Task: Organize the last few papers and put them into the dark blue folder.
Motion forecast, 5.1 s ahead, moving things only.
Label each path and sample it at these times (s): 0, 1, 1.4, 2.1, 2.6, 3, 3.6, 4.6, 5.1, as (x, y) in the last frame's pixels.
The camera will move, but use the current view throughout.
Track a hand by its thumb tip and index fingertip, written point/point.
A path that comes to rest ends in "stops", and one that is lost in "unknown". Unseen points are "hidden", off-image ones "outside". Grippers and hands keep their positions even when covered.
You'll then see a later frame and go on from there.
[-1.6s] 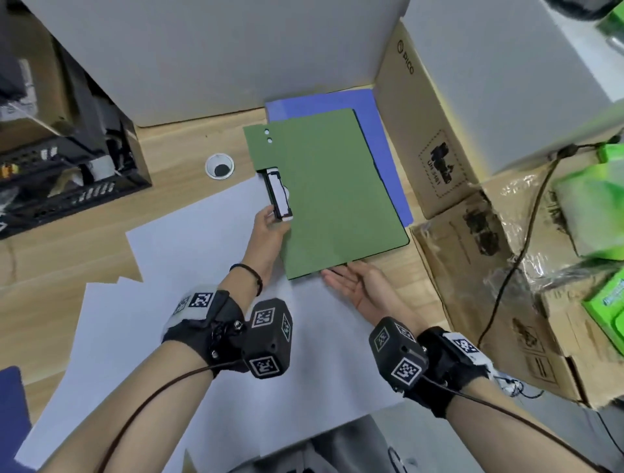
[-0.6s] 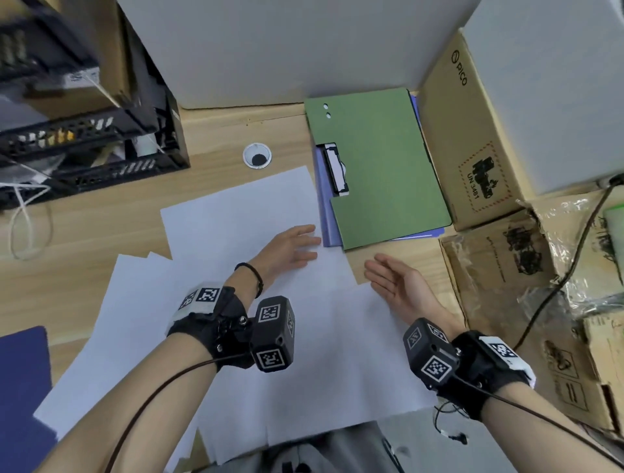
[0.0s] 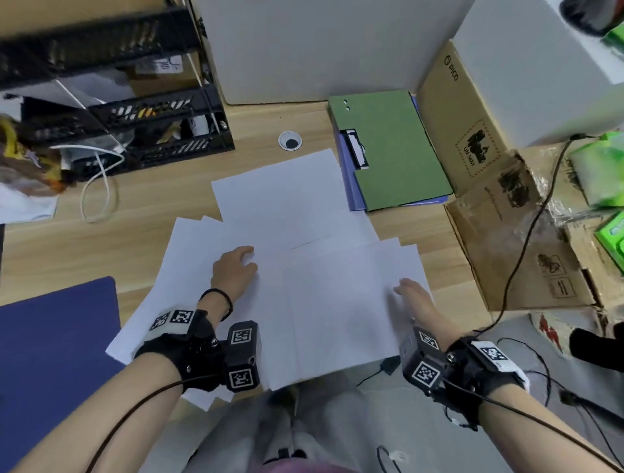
stack of white papers: (297, 288) (266, 305) (271, 301) (286, 288) (265, 289) (237, 303) (234, 315) (213, 313) (235, 295)
left hand: (252, 265)/(253, 250) (213, 306)/(203, 291) (236, 299)/(221, 272) (255, 281)/(243, 261) (205, 284)/(194, 271) (198, 279)/(184, 267) (207, 284)/(197, 270) (204, 266)/(207, 264) (261, 270)/(257, 262)
right hand: (398, 289)/(399, 288) (356, 321)/(368, 310) (362, 310)/(374, 300) (359, 271)/(360, 268) (328, 238)/(329, 230) (282, 244)/(282, 237) (300, 254)/(294, 257) (289, 268)/(280, 268) (276, 247)/(269, 244)

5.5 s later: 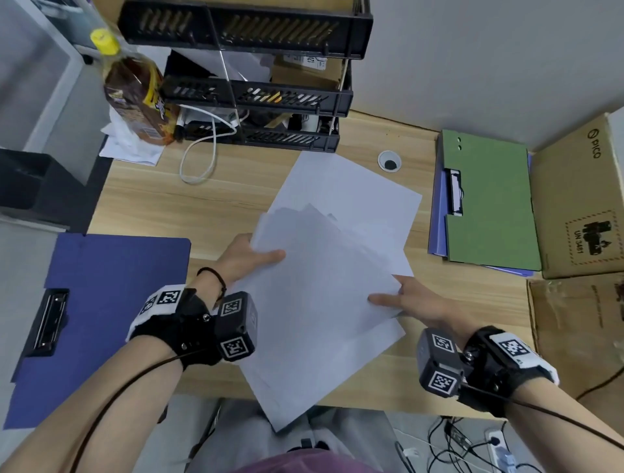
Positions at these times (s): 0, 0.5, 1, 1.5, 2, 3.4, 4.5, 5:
stack of white papers: (317, 297) (296, 291) (354, 278) (365, 285) (362, 279) (327, 322) (365, 301) (363, 315)
left hand: (286, 253)/(283, 245) (246, 252)/(242, 242) (303, 253)/(303, 228) (316, 276)/(324, 252) (312, 263)/(325, 249) (277, 305)/(277, 292) (311, 275)/(313, 241) (292, 266)/(294, 253)
right hand: (369, 296)/(365, 284) (351, 298)/(362, 305) (403, 282)/(406, 256) (401, 311)/(407, 285) (403, 301)/(395, 291) (372, 330)/(371, 329) (413, 308)/(407, 311) (421, 326)/(418, 324)

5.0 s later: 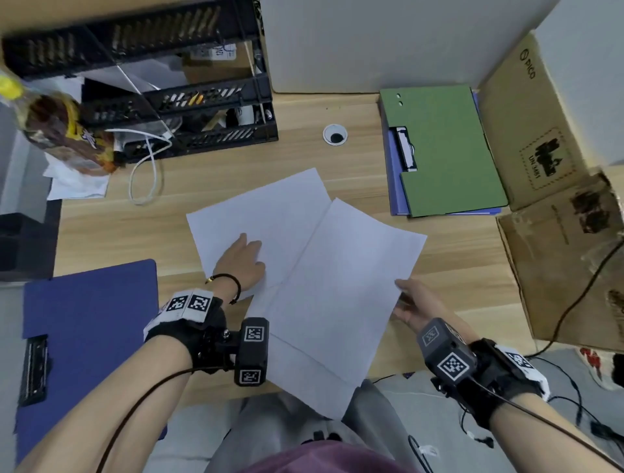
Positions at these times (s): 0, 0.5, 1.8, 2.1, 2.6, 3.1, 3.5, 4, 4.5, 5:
stack of white papers: (336, 291) (330, 285) (309, 294) (308, 289) (305, 288) (314, 242) (305, 140) (304, 221) (305, 226) (300, 222)
left hand: (257, 260)/(259, 248) (249, 252)/(250, 237) (268, 274)/(269, 280) (266, 269)/(260, 273) (278, 266)/(260, 244) (279, 251)/(281, 229) (250, 178)/(230, 142) (258, 226)/(250, 204) (250, 236)/(248, 214) (234, 241)/(249, 218)
right hand: (395, 287)/(391, 286) (383, 288)/(382, 288) (365, 282)/(367, 283) (358, 273)/(358, 274) (354, 278)/(355, 276) (356, 242)/(350, 238) (373, 160)/(362, 141) (357, 222)/(346, 206) (359, 229)/(346, 218) (365, 217)/(347, 203)

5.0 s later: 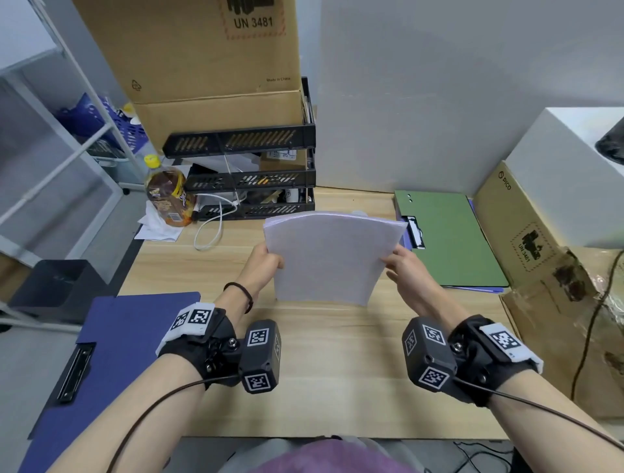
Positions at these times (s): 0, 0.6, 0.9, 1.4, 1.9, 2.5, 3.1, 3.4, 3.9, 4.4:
stack of white papers: (330, 257) (330, 262) (340, 260) (330, 272) (327, 246) (331, 274) (319, 237) (314, 265) (294, 317) (207, 333)
left hand: (279, 266)/(293, 250) (289, 258)/(294, 249) (283, 229)/(267, 207) (296, 239)/(297, 238) (268, 231)/(265, 222) (263, 270)/(272, 262) (316, 265)/(314, 263) (302, 292)/(299, 280) (263, 335)/(269, 320) (116, 352)/(126, 344)
right hand: (380, 260)/(366, 247) (375, 265)/(363, 255) (382, 241)/(369, 240) (366, 261)/(366, 262) (388, 249)/(386, 239) (381, 268)/(378, 275) (370, 268)/(363, 263) (392, 274)/(374, 280) (312, 307)/(311, 317) (223, 329)/(223, 334)

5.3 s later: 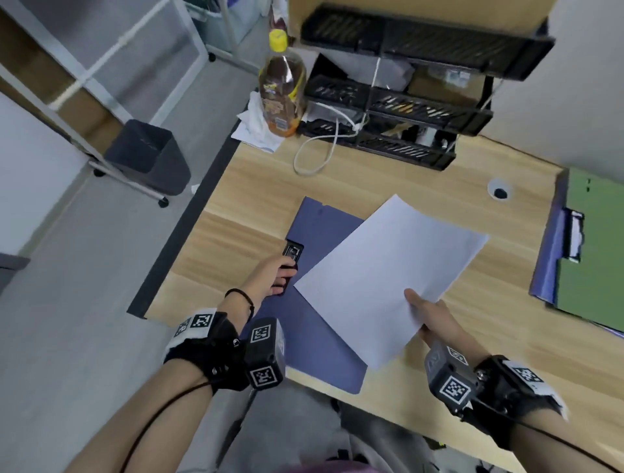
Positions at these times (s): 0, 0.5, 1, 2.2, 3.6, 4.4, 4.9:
stack of white papers: (387, 276) (550, 269) (487, 222) (360, 300) (438, 313) (429, 293) (429, 288)
dark blue folder: (312, 312) (479, 339) (505, 332) (293, 260) (400, 272) (397, 265) (399, 273)
left hand: (291, 259)/(296, 265) (422, 267)/(435, 275) (459, 261)/(454, 247) (283, 276)/(286, 249) (397, 274)/(382, 262) (390, 273)/(385, 263) (394, 274)/(388, 263)
right hand: (405, 293)/(399, 299) (580, 286)/(542, 287) (466, 246)/(450, 249) (384, 309)/(383, 330) (484, 318)/(471, 318) (478, 290)/(466, 297) (475, 286)/(467, 295)

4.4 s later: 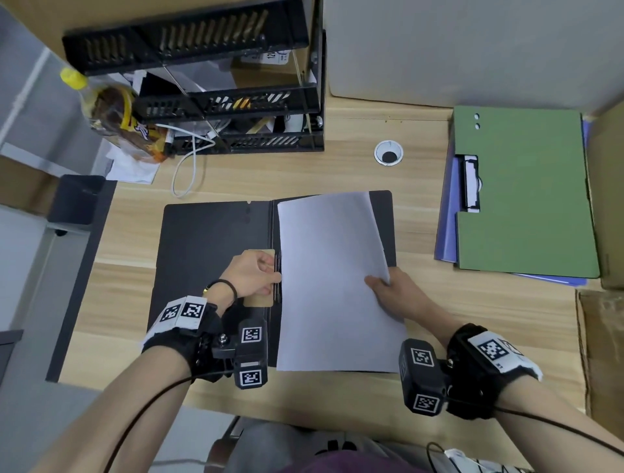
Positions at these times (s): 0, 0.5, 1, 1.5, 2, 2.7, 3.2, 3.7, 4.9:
stack of white papers: (334, 285) (332, 280) (332, 279) (335, 282) (339, 283) (342, 270) (342, 270) (342, 270) hidden
dark blue folder: (268, 273) (270, 281) (269, 282) (270, 281) (271, 279) (277, 280) (259, 281) (214, 300) (332, 293)
left hand: (281, 278)/(277, 267) (284, 278)/(277, 267) (288, 277)/(278, 267) (288, 276)/(274, 263) (292, 277)/(274, 265) (168, 296)/(175, 286) (118, 298)/(131, 301) (81, 276)/(130, 271) (269, 316)/(272, 293)
right hand: (367, 274)/(363, 282) (361, 271)/(358, 282) (362, 271)/(358, 281) (363, 278)/(364, 290) (381, 274)/(390, 268) (287, 284)/(282, 276) (281, 294)/(275, 281) (270, 278)/(261, 279) (429, 321)/(409, 324)

